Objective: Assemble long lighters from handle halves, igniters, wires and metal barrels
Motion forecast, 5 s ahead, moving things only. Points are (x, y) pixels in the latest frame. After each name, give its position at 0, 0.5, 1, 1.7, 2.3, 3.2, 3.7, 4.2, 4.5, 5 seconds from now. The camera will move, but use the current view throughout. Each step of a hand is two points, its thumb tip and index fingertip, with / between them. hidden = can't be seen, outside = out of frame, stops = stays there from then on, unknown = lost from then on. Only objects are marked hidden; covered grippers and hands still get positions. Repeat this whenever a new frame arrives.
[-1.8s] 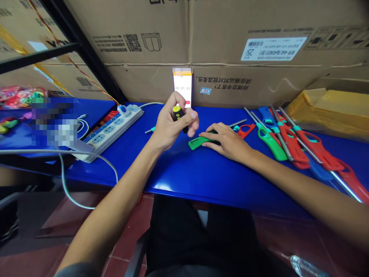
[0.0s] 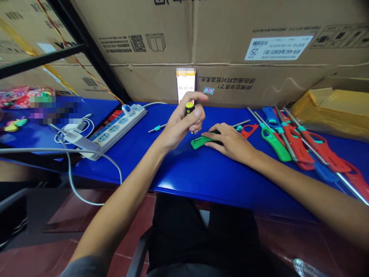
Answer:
black and yellow screwdriver: (191, 118) (192, 116) (194, 119) (193, 120) (200, 122) (198, 120) (195, 117) (194, 118) (193, 119) (197, 119)
left hand: (204, 107)/(206, 106) (197, 99)/(201, 108) (201, 104)/(200, 112) (200, 90)/(198, 118) (210, 90)/(205, 122) (205, 98)/(207, 122) (202, 112)/(208, 120) (200, 108)/(203, 103) (197, 111)/(199, 109) (205, 98)/(213, 110)

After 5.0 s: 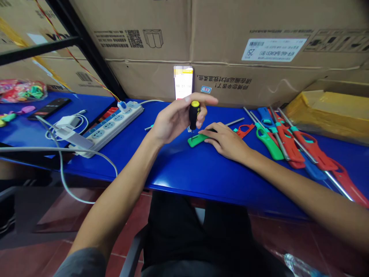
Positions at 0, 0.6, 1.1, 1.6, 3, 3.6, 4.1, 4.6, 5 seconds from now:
left hand: (201, 95)/(209, 108) (202, 94)/(193, 105) (210, 110)/(199, 111) (202, 106)/(203, 109) (205, 119)/(194, 114) (204, 113)/(204, 117) (208, 124)/(199, 127) (209, 119)/(195, 126) (210, 120)/(192, 127)
right hand: (204, 139)/(195, 135) (205, 140)/(195, 134) (205, 140)/(195, 135) (204, 139)/(197, 135) (204, 140)/(197, 134) (204, 140)/(196, 135) (205, 140)/(196, 135) (199, 141)/(192, 136) (187, 139)/(189, 139)

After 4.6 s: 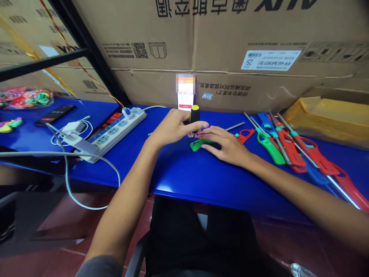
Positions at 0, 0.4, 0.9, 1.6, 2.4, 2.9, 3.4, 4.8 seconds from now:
left hand: (213, 125)/(198, 132) (213, 127)/(196, 132) (209, 125)/(193, 132) (200, 113)/(204, 111) (207, 125)/(190, 116) unknown
right hand: (202, 146)/(195, 141) (190, 144)/(192, 144) (188, 143)/(189, 142) (189, 142)/(187, 141) (187, 144)/(191, 139) (187, 138)/(188, 139) stops

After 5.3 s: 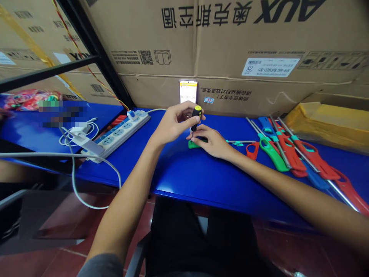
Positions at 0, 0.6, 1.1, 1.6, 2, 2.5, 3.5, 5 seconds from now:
black and yellow screwdriver: (195, 120) (191, 118) (187, 120) (185, 119) (189, 120) (190, 119) (192, 119) (180, 133)
left hand: (204, 119)/(200, 116) (203, 112)/(198, 115) (201, 120)/(192, 117) (199, 113)/(190, 114) (204, 118)/(193, 115) (205, 119)/(196, 117) (205, 120)/(197, 119) (175, 140)/(175, 139)

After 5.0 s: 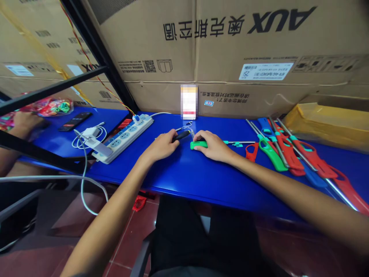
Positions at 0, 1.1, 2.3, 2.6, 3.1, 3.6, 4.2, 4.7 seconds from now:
black and yellow screwdriver: (182, 135) hidden (180, 119) (185, 115) (188, 118) (192, 123) (188, 121) (191, 124)
left hand: (177, 141)/(177, 141) (191, 144)/(191, 147) (181, 128)/(181, 128) (193, 125)/(190, 124) (195, 128)/(192, 127) (195, 131)/(197, 127) (196, 137)/(196, 131) (199, 141)/(192, 141)

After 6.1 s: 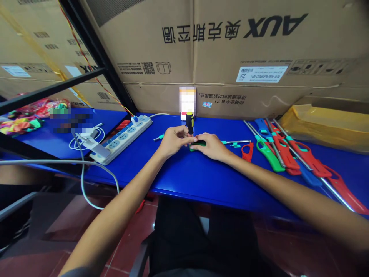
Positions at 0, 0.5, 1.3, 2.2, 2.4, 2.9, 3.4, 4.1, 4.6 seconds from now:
black and yellow screwdriver: (190, 125) (191, 125) (191, 126) (188, 134) (186, 139) (191, 136) stops
left hand: (202, 141)/(190, 139) (198, 139)/(191, 140) (200, 141)/(190, 140) (178, 141)/(180, 143) (178, 145)/(179, 145) (191, 147)/(193, 147) (191, 146)/(190, 148) (194, 149)/(193, 144) (195, 149)/(196, 144)

